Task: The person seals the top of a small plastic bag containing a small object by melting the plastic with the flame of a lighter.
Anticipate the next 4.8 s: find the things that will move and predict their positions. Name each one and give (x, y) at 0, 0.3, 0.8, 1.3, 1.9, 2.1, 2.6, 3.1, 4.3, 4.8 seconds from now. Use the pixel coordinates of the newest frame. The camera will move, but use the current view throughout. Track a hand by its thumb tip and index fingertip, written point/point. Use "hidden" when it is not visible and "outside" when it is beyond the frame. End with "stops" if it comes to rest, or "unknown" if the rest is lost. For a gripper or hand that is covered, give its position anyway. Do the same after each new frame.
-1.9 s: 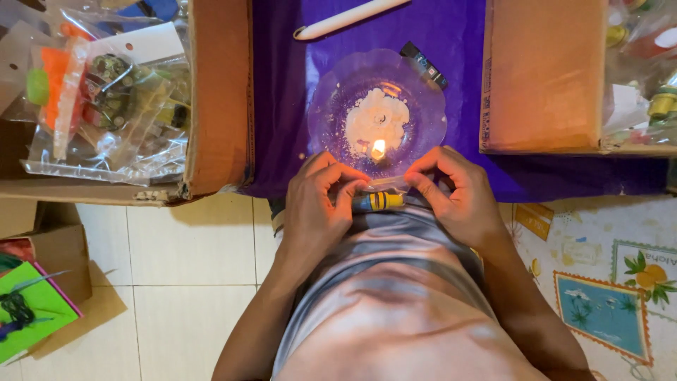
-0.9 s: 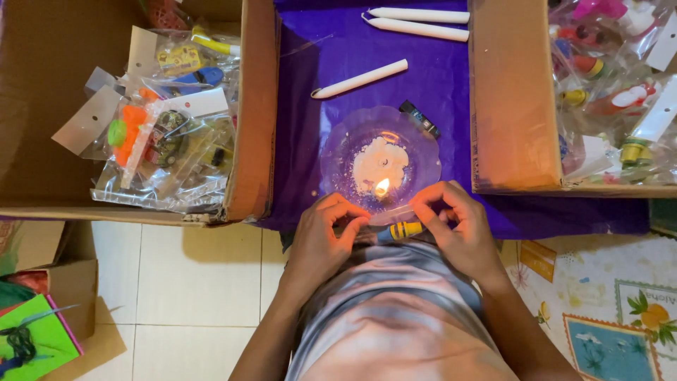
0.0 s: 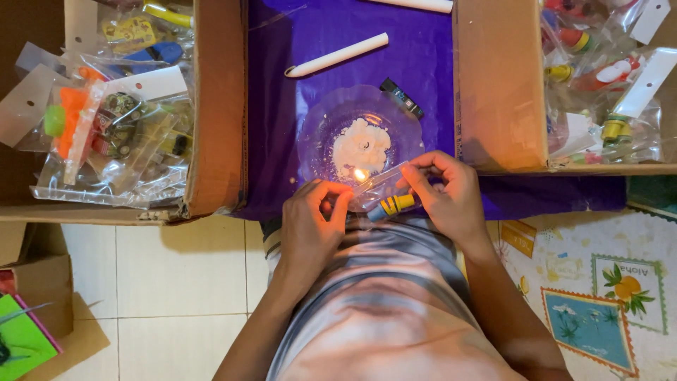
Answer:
small clear plastic bag with yellow and blue toy: (385, 198) (378, 197) (362, 208) (364, 203) (371, 213) (367, 215) (375, 214) (372, 214) (362, 215) (356, 217)
left hand: (347, 195)/(347, 195) (339, 195)/(339, 194) (326, 210)/(326, 209) (327, 208)/(327, 206) (362, 203)/(352, 195) (361, 203)/(358, 205) (368, 210)/(366, 203) (355, 202)/(355, 197) (339, 203)/(345, 201) (334, 202)/(328, 185)
right hand: (403, 168)/(402, 173) (396, 169)/(396, 174) (381, 183)/(381, 186) (380, 174)/(382, 176) (378, 195)/(377, 195) (372, 204)/(379, 178) (382, 198)/(386, 206) (383, 201)/(386, 204) (380, 198)/(376, 203) (373, 205)/(371, 207)

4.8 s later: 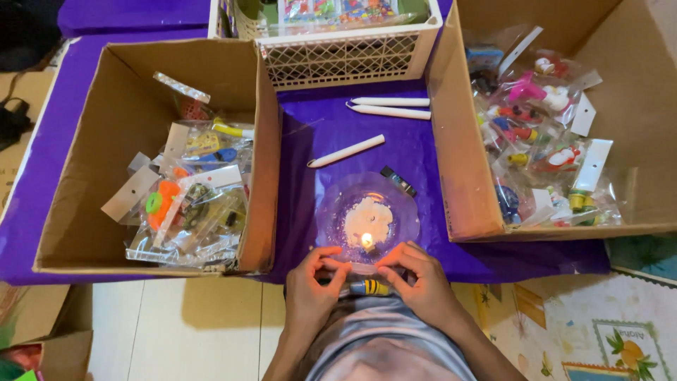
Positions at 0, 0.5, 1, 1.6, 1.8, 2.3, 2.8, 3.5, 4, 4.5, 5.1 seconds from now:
small clear plastic bag with yellow and blue toy: (366, 280) (363, 277) (364, 281) (364, 276) (364, 277) (365, 273) (358, 275) (351, 271) (365, 263) (384, 267) (372, 271)
left hand: (347, 267)/(342, 253) (343, 264)/(341, 246) (345, 267)/(346, 264) (345, 265)/(343, 268) (345, 264)/(345, 271) (343, 260)/(346, 262) (337, 258)/(337, 260) (325, 256)/(324, 258) (338, 249)/(339, 252) (359, 251)/(356, 254) (357, 262)/(352, 252)
right hand: (380, 269)/(379, 271) (380, 264)/(383, 270) (379, 264)/(383, 268) (381, 266)/(384, 273) (381, 264)/(386, 271) (382, 256)/(383, 262) (374, 255)/(376, 259) (373, 257)/(377, 262) (391, 245)/(392, 251) (411, 253)/(410, 258) (391, 252)/(392, 255)

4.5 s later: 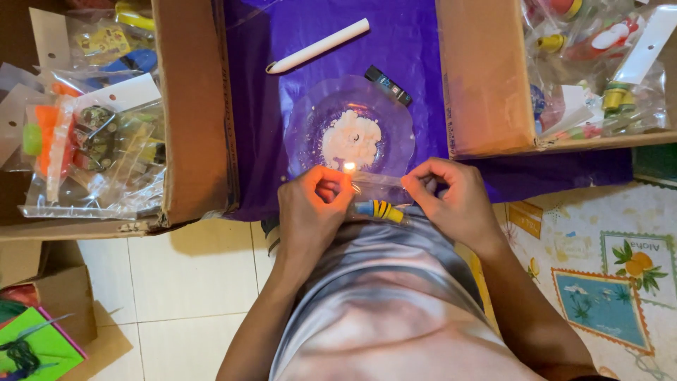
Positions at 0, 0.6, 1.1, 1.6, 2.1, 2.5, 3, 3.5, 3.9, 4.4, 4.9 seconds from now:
small clear plastic bag with yellow and blue toy: (378, 200) (364, 207) (366, 203) (366, 207) (367, 205) (376, 203) (376, 204) (377, 200) (376, 194) (356, 208) (349, 210)
left hand: (347, 183)/(343, 187) (345, 198)/(338, 185) (348, 200)/(346, 191) (343, 192)/(344, 194) (341, 193)/(342, 190) (348, 196)/(348, 195) (347, 198)/(349, 199) (341, 201)/(343, 196) (336, 198)/(332, 182) (322, 188)/(307, 170) (318, 190)/(311, 174)
right hand: (410, 181)/(409, 187) (386, 183)/(387, 186) (398, 186)/(396, 185) (394, 189)/(392, 183) (396, 181)/(393, 182) (392, 177)/(391, 179) (390, 174)/(388, 179) (394, 166)/(394, 175) (393, 158)/(394, 168) (393, 187)/(394, 193) (378, 186)/(376, 191)

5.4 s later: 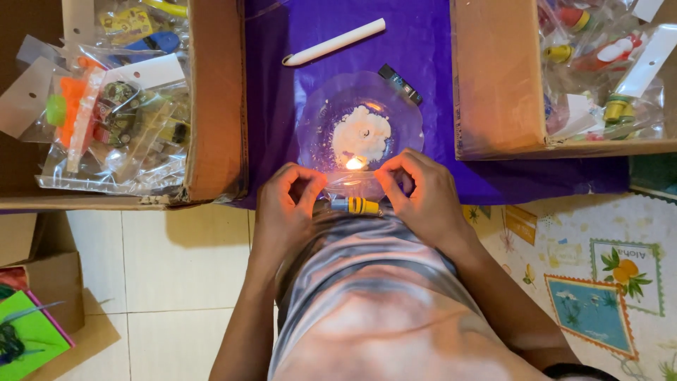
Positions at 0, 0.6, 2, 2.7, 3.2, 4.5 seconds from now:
small clear plastic bag with yellow and blue toy: (353, 196) (352, 197) (365, 193) (363, 189) (370, 194) (348, 190)
left hand: (324, 178)/(323, 183) (317, 181)/(317, 186) (335, 178)/(332, 183) (329, 173)/(324, 183) (340, 179)/(333, 186) (312, 179)/(311, 182)
right hand: (382, 172)/(384, 178) (382, 172)/(382, 177) (401, 168)/(405, 175) (396, 166)/(403, 174) (409, 173)/(413, 180) (385, 170)/(387, 174)

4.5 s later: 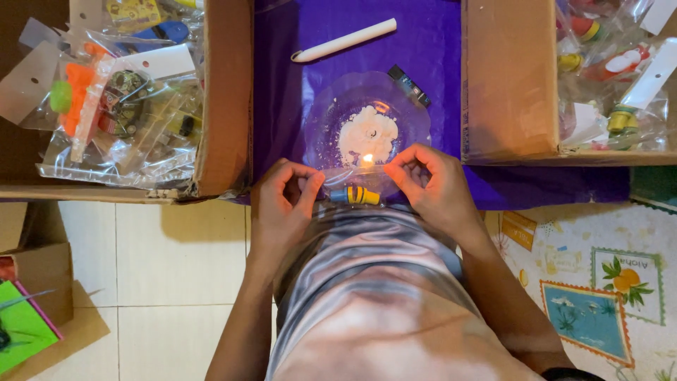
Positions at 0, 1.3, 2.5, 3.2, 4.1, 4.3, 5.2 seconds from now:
small clear plastic bag with yellow and blue toy: (355, 187) (383, 188) (369, 196) (380, 211) (390, 188) (390, 188) (374, 196)
left hand: (319, 174)/(318, 178) (361, 180)/(356, 182) (345, 190)/(342, 195) (366, 182)/(363, 186) (365, 186)/(362, 194) (364, 185)/(360, 191) (351, 194)/(348, 199)
right hand: (393, 168)/(394, 173) (391, 158)/(392, 162) (377, 166)/(377, 166) (373, 178)/(373, 179) (396, 155)/(394, 160) (394, 152)/(392, 157) (381, 164)/(378, 168)

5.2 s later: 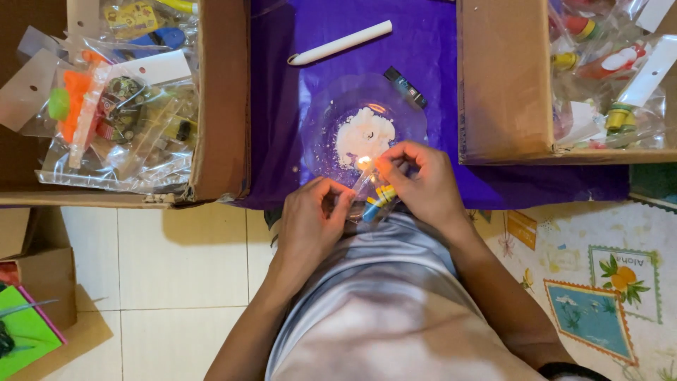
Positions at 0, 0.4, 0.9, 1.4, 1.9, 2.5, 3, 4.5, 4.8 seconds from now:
small clear plastic bag with yellow and blue toy: (373, 196) (373, 204) (385, 226) (379, 234) (384, 206) (365, 204) (367, 195) (377, 190) (388, 193)
left hand: (350, 194)/(347, 199) (349, 204)/(347, 209) (373, 208)/(370, 195) (364, 208)/(367, 208) (342, 196)/(346, 201) (339, 185)/(338, 181) (337, 176)/(319, 160) (344, 170)/(318, 162) (360, 172)/(331, 159)
right hand: (380, 163)/(377, 168) (379, 172)/(377, 175) (379, 195)/(381, 202) (369, 216)/(372, 215) (413, 172)/(411, 174) (396, 184)/(393, 189) (402, 179)/(397, 186) (413, 173)/(408, 176) (427, 175)/(422, 180)

